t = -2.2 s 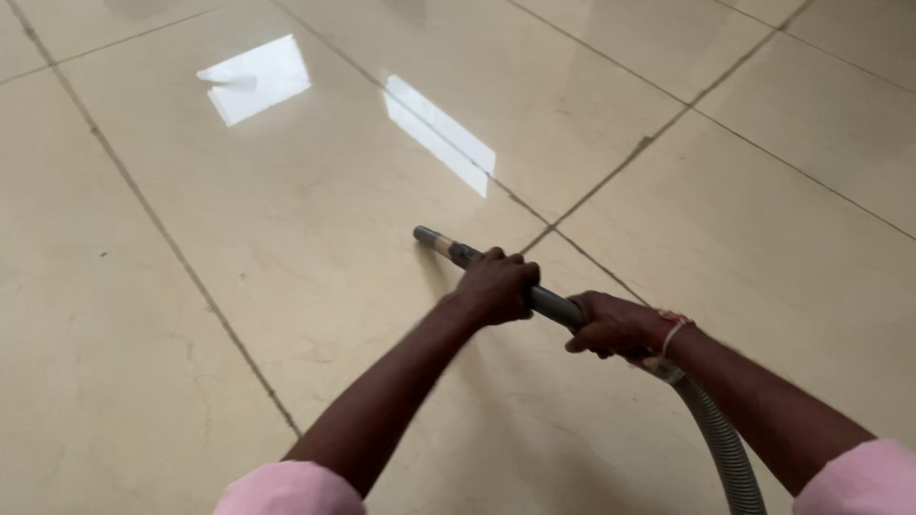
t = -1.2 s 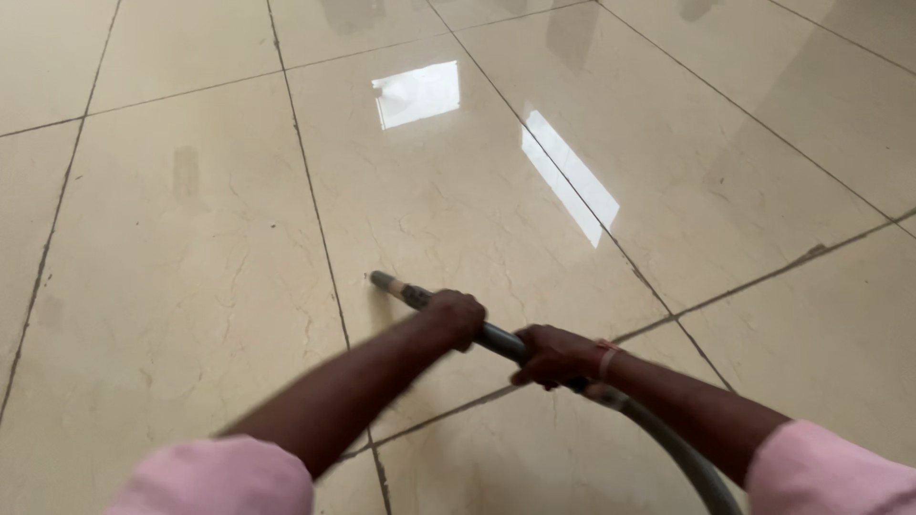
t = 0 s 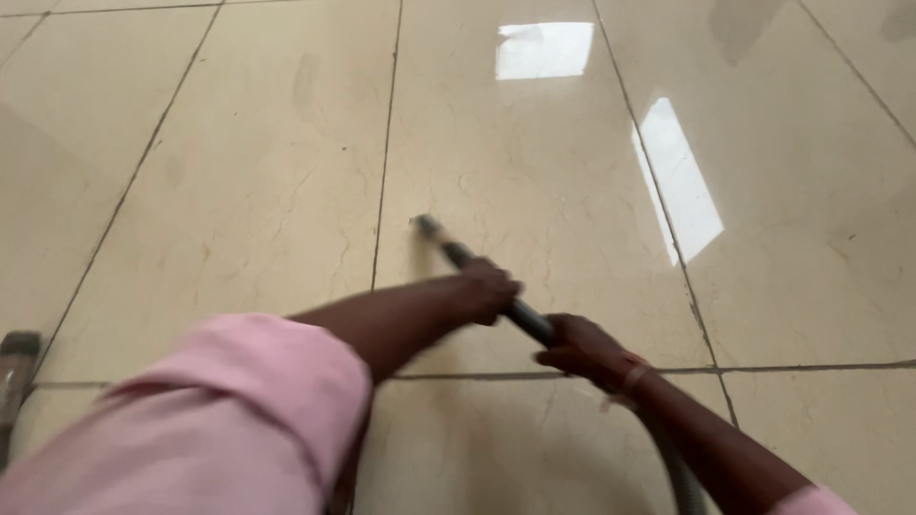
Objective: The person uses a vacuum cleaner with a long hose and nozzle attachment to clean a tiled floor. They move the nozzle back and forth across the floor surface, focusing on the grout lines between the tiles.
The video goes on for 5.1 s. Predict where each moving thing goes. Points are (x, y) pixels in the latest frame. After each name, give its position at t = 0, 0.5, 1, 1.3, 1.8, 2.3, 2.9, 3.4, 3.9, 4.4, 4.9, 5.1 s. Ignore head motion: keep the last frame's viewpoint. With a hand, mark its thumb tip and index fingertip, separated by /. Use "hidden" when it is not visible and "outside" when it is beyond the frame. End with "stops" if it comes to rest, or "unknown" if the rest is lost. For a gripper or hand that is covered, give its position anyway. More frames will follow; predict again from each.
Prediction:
gray vacuum hose with nozzle: (530, 320) (630, 286) (558, 207) (556, 186) (397, 187) (495, 181) (460, 183) (476, 192) (456, 232) (464, 201) (456, 194) (445, 179)
left hand: (492, 317)/(505, 299) (601, 275)/(618, 264) (547, 200)/(553, 193) (534, 186)/(541, 181) (374, 190)/(380, 171) (471, 181)/(484, 165) (433, 182)/(436, 176) (453, 188)/(455, 179) (418, 237)/(418, 227) (431, 199)/(431, 191) (430, 190)/(432, 184) (416, 184)/(420, 175)
right hand: (535, 359)/(543, 346) (617, 316)/(638, 320) (545, 227)/(560, 220) (560, 207)/(568, 196) (397, 211)/(412, 205) (477, 190)/(499, 201) (450, 198)/(463, 200) (461, 208)/(479, 213) (454, 250)/(472, 247) (455, 224)/(475, 223) (446, 212)/(469, 218) (438, 199)/(458, 204)

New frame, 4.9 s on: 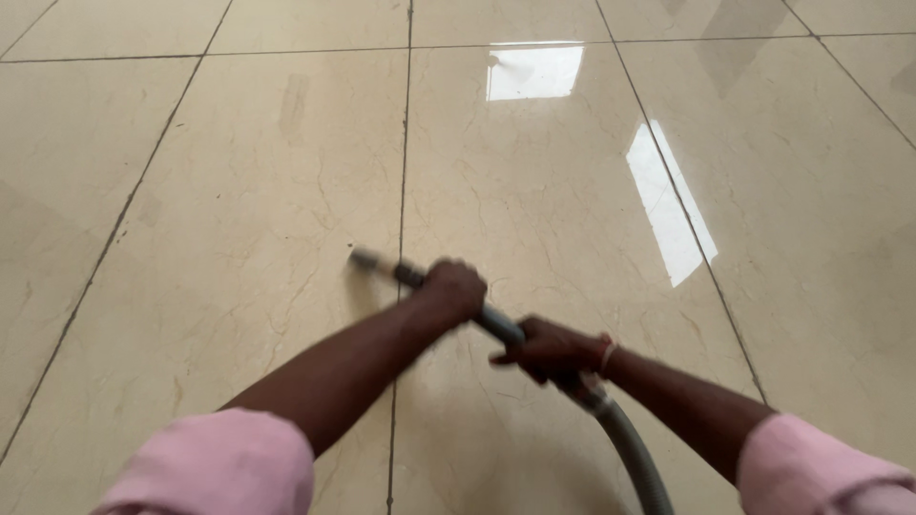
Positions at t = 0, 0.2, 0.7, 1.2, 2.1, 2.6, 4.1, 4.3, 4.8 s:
gray vacuum hose with nozzle: (499, 326) (487, 307) (489, 348) (454, 314) (554, 183) (509, 175) (469, 93) (515, 75) (403, 107)
left hand: (465, 312)/(466, 302) (448, 307)/(452, 292) (435, 361)/(443, 336) (424, 317)/(427, 299) (512, 197)/(522, 186) (483, 187)/(485, 177) (452, 113)/(465, 71) (495, 119)/(507, 84) (402, 96)/(407, 120)
right hand: (493, 362)/(519, 362) (483, 345)/(506, 345) (489, 385)/(514, 384) (457, 347)/(474, 346) (564, 200)/(576, 193) (485, 194)/(507, 194) (454, 94)/(473, 112) (501, 81)/(517, 102) (396, 124)/(413, 125)

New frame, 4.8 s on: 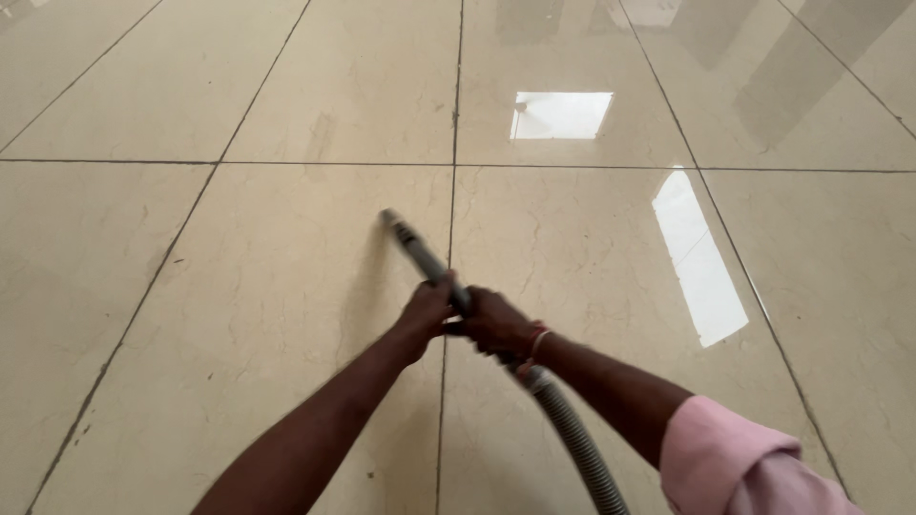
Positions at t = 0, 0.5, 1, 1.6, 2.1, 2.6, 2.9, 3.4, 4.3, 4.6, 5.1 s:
gray vacuum hose with nozzle: (449, 286) (478, 285) (423, 342) (384, 368) (253, 394) (188, 491) (251, 361) (170, 457) (381, 260) (481, 247) (415, 240)
left hand: (449, 272)/(451, 286) (485, 269)/(484, 288) (425, 323)/(432, 340) (379, 347)/(387, 365) (236, 392)/(218, 363) (170, 506)/(152, 479) (238, 360)/(226, 345) (157, 470)/(139, 463) (355, 272)/(360, 239) (458, 249)/(470, 222) (390, 240)/(401, 226)
right hand: (441, 324)/(461, 316) (464, 322)/(475, 324) (423, 383)/(422, 371) (389, 410)/(404, 398) (258, 441)/(278, 427) outside/(222, 506) (253, 406)/(283, 384) (183, 495)/(204, 471) (379, 284)/(395, 280) (473, 266)/(489, 272) (411, 262)/(426, 261)

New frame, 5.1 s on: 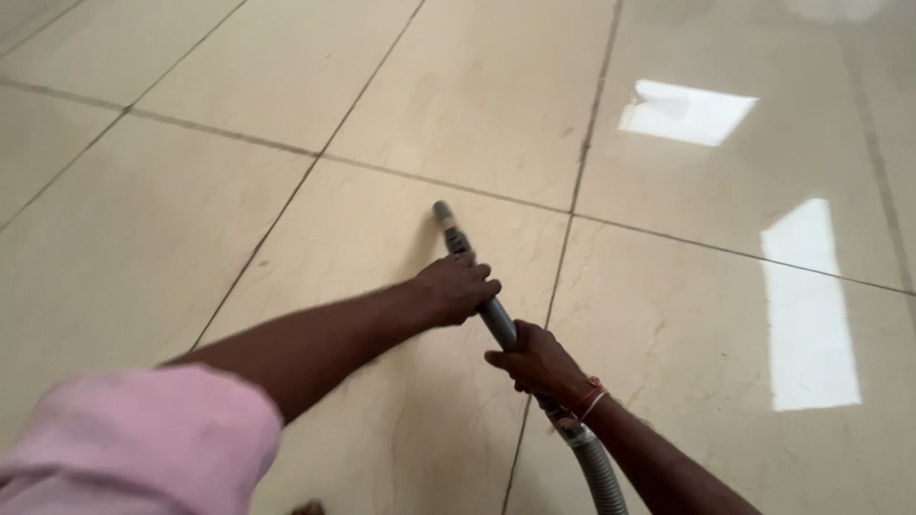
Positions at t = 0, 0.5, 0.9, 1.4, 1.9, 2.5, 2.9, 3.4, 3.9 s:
gray vacuum hose with nozzle: (498, 320) (556, 278) (443, 229) (443, 230) (331, 227) (452, 199) (334, 205) (300, 242) (426, 223)
left hand: (469, 308)/(485, 293) (526, 263)/(545, 248) (424, 225)/(439, 203) (424, 221)/(437, 198) (300, 223)/(312, 204) (432, 187)/(438, 170) (309, 201)/(321, 175) (275, 240)/(276, 233) (412, 222)/(417, 185)
right hand: (488, 355)/(505, 350) (553, 312)/(572, 306) (438, 264)/(455, 257) (432, 258)/(450, 252) (331, 257)/(347, 250) (438, 225)/(456, 223) (333, 231)/(346, 222) (298, 269)/(314, 262) (415, 249)/(434, 248)

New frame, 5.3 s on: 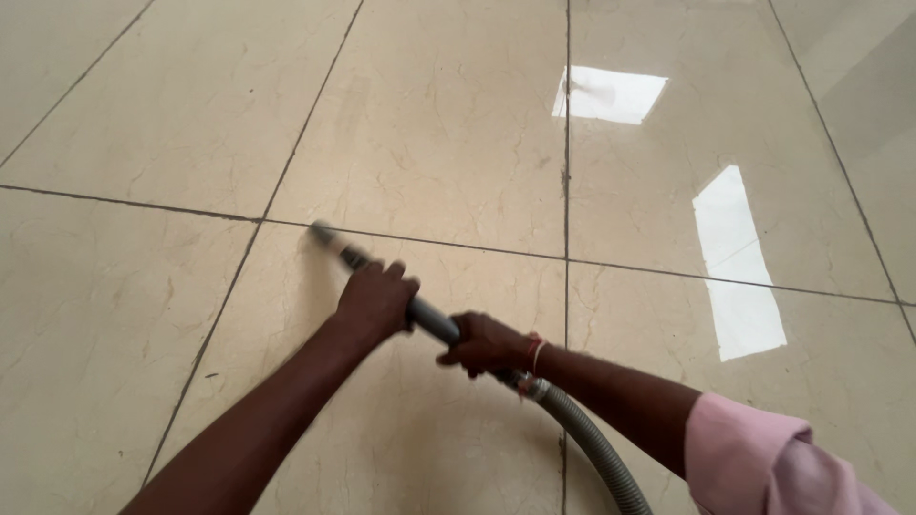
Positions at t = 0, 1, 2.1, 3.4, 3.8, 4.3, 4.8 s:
gray vacuum hose with nozzle: (432, 320) (443, 341) (485, 272) (632, 237) (592, 260) (532, 202) (515, 177)
left hand: (408, 329)/(406, 293) (417, 346)/(421, 307) (462, 285)/(478, 242) (616, 262)/(642, 215) (563, 258)/(585, 240) (504, 216)/(514, 197) (495, 177)/(506, 157)
right hand: (439, 360)/(447, 345) (442, 374)/(459, 365) (465, 296)/(478, 302) (605, 250)/(616, 260) (566, 269)/(574, 275) (519, 224)/(536, 221) (502, 199)/(520, 191)

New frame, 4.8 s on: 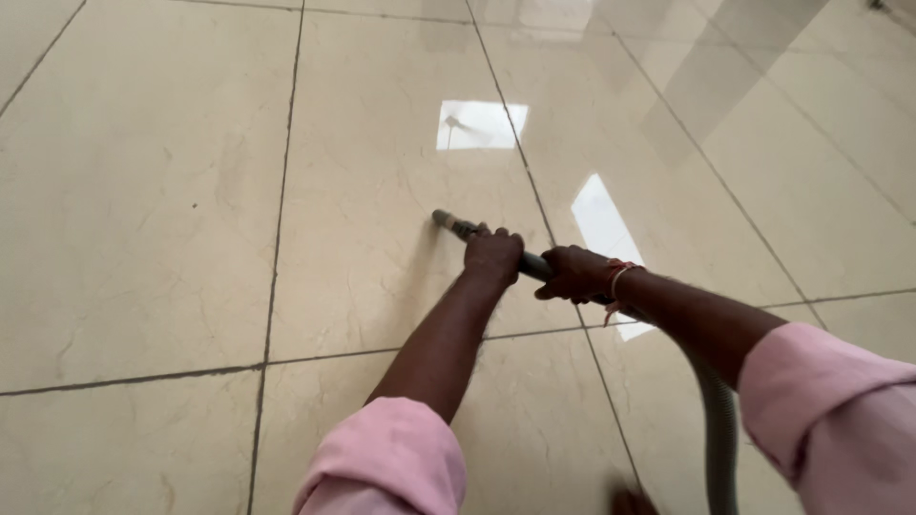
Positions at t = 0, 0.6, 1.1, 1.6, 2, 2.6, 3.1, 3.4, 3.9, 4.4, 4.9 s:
gray vacuum hose with nozzle: (534, 266) (387, 285) (344, 273) (515, 198) (482, 220) (501, 202) (542, 175) (508, 163) (461, 126) (387, 164) (427, 159)
left hand: (507, 265)/(511, 244) (357, 297)/(352, 280) (324, 288)/(309, 276) (506, 221)/(509, 179) (473, 230)/(482, 210) (478, 201)/(484, 191) (520, 174)/(528, 164) (480, 160)/(488, 158) (438, 148)/(446, 130) (360, 174)/(360, 162) (405, 173)/(400, 165)
right hand: (538, 294)/(548, 281) (397, 316)/(405, 306) (376, 296)/(383, 288) (518, 218)/(526, 217) (488, 245)/(488, 242) (513, 219)/(515, 218) (549, 192)/(553, 191) (503, 180)/(512, 179) (475, 139)/(479, 136) (398, 183)/(402, 178) (437, 175)/(441, 172)

